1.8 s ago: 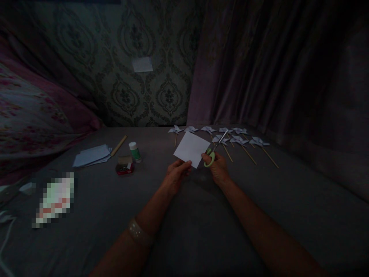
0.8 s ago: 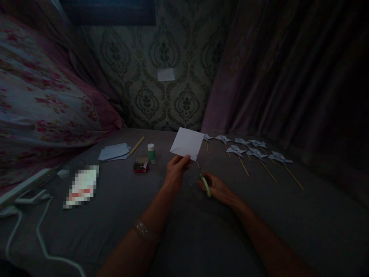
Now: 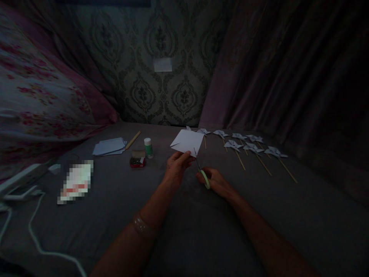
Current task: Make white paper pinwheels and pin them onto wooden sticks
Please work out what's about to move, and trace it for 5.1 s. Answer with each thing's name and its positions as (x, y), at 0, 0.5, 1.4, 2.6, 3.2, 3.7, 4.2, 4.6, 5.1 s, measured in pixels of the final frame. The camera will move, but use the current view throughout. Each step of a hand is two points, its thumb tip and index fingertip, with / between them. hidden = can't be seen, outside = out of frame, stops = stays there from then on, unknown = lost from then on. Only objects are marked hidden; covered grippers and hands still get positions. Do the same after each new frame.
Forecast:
white paper square: (187, 142) (188, 142) (187, 140) (195, 143) (197, 142) (197, 142) (183, 140) (192, 148) (202, 154)
green-handled scissors: (201, 171) (201, 171) (201, 169) (204, 167) (204, 167) (204, 167) (208, 165) (226, 157) (228, 155)
left hand: (193, 152)/(188, 156) (193, 152)/(188, 156) (192, 152)/(189, 153) (198, 158)/(195, 155) (198, 157)/(194, 156) (196, 155)/(192, 156) (186, 152)/(180, 156) (190, 157)/(186, 159) (191, 161)/(190, 159)
right hand: (195, 175)/(201, 181) (194, 176)/(201, 180) (194, 175)/(202, 180) (197, 172)/(203, 177) (197, 171)/(205, 177) (198, 171)/(204, 177) (200, 169)/(202, 169) (216, 156)/(215, 160) (220, 154)/(218, 160)

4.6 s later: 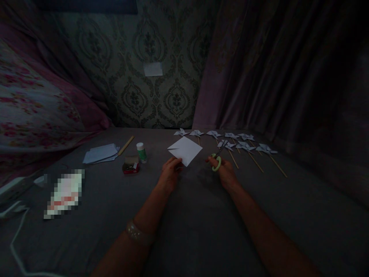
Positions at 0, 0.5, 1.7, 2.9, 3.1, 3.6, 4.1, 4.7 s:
white paper square: (185, 151) (195, 156) (193, 138) (192, 145) (184, 143) (174, 140) (177, 141) (178, 142)
green-handled scissors: (218, 157) (221, 155) (207, 143) (210, 152) (203, 157) (192, 166) stops
left hand: (183, 159)/(180, 162) (185, 164)/(184, 162) (186, 144)/(184, 149) (195, 156)/(191, 159) (188, 153)/(184, 157) (181, 150)/(177, 155) (183, 151)/(180, 155) (184, 151)/(181, 155)
right hand: (209, 157)/(209, 161) (213, 155)/(211, 160) (203, 147)/(204, 146) (200, 153)/(201, 156) (193, 158)/(198, 163) (185, 170)/(192, 176) stops

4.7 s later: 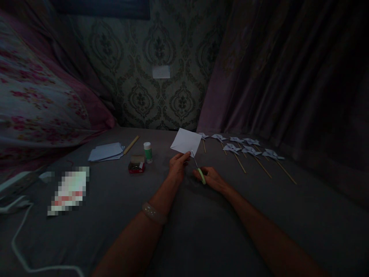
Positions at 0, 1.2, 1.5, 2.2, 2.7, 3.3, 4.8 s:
white paper square: (186, 142) (186, 142) (187, 142) (194, 144) (194, 144) (195, 144) (201, 156)
green-handled scissors: (198, 168) (199, 169) (199, 169) (202, 165) (201, 165) (201, 165) (219, 157)
left hand: (192, 152)/(188, 156) (192, 152)/(188, 156) (193, 153)/(189, 157) (198, 155)/(195, 160) (198, 155)/(194, 160) (196, 155)/(194, 158) (193, 159)/(193, 156)
right hand: (192, 172)/(197, 180) (194, 173)/(200, 179) (194, 173)/(200, 179) (196, 169)/(200, 174) (196, 169)/(201, 175) (196, 169)/(200, 175) (210, 158)/(211, 159)

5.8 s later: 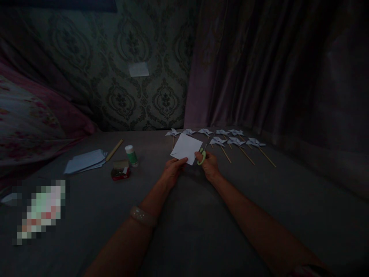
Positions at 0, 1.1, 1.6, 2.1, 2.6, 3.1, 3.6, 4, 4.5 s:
white paper square: (187, 148) (169, 145) (170, 145) (169, 145) (169, 144) (170, 144) (173, 143) (178, 143) (177, 143)
green-handled scissors: (204, 152) (184, 167) (185, 166) (185, 167) (185, 166) (185, 166) (186, 165) stops
left hand: (189, 158)/(183, 162) (175, 151)/(169, 157) (175, 151)/(169, 156) (175, 151)/(170, 155) (175, 151)/(169, 155) (175, 151)/(168, 155) (178, 153)/(174, 153) stops
right hand: (195, 152)/(198, 156) (177, 172)/(185, 177) (178, 171)/(184, 177) (178, 171)/(185, 177) (178, 171)/(186, 176) (178, 171)/(187, 177) (179, 169)/(187, 176) stops

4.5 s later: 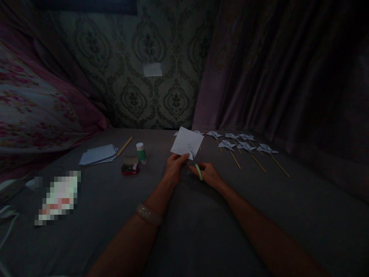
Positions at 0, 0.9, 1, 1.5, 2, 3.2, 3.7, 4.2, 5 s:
white paper square: (187, 143) (187, 144) (187, 144) (187, 144) (180, 143) (189, 163) stops
green-handled scissors: (196, 164) (196, 164) (196, 164) (196, 165) (195, 168) (207, 170) (197, 168) (195, 164) (192, 160)
left hand: (190, 155)/(186, 154) (187, 152)/(183, 156) (186, 152)/(183, 156) (186, 152)/(184, 155) (182, 151)/(178, 155) (200, 160)/(199, 163) (202, 165)/(200, 169) (200, 162)/(199, 165) (194, 157)/(193, 158)
right hand: (189, 167)/(195, 175) (189, 168)/(195, 176) (188, 167)/(195, 176) (187, 168)/(196, 176) (189, 172)/(197, 179) (201, 174)/(211, 181) (197, 172)/(201, 173) (194, 171)/(199, 170) (192, 167)/(194, 163)

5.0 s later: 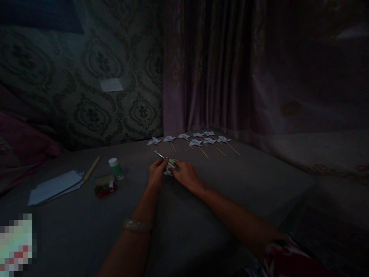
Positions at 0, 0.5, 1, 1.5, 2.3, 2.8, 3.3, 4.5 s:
green-handled scissors: (168, 161) (169, 161) (195, 158) (200, 162) stops
green and white glue stick: (116, 168) (116, 168) (116, 168) (115, 168) (115, 168) (163, 161) (177, 158) (176, 156)
left hand: (170, 159)/(169, 161) (171, 160)/(171, 161) (157, 156)/(158, 159) (122, 153)/(123, 152) (119, 167)/(111, 167) (162, 156)/(158, 158) (169, 161)/(168, 164) (171, 174)/(173, 172)
right hand: (170, 169)/(171, 165) (173, 168)/(174, 169) (197, 161)/(198, 161) (202, 164)/(203, 165) (185, 166)/(183, 164) (181, 167)/(177, 161) (179, 161)/(178, 157) (172, 152)/(173, 149)

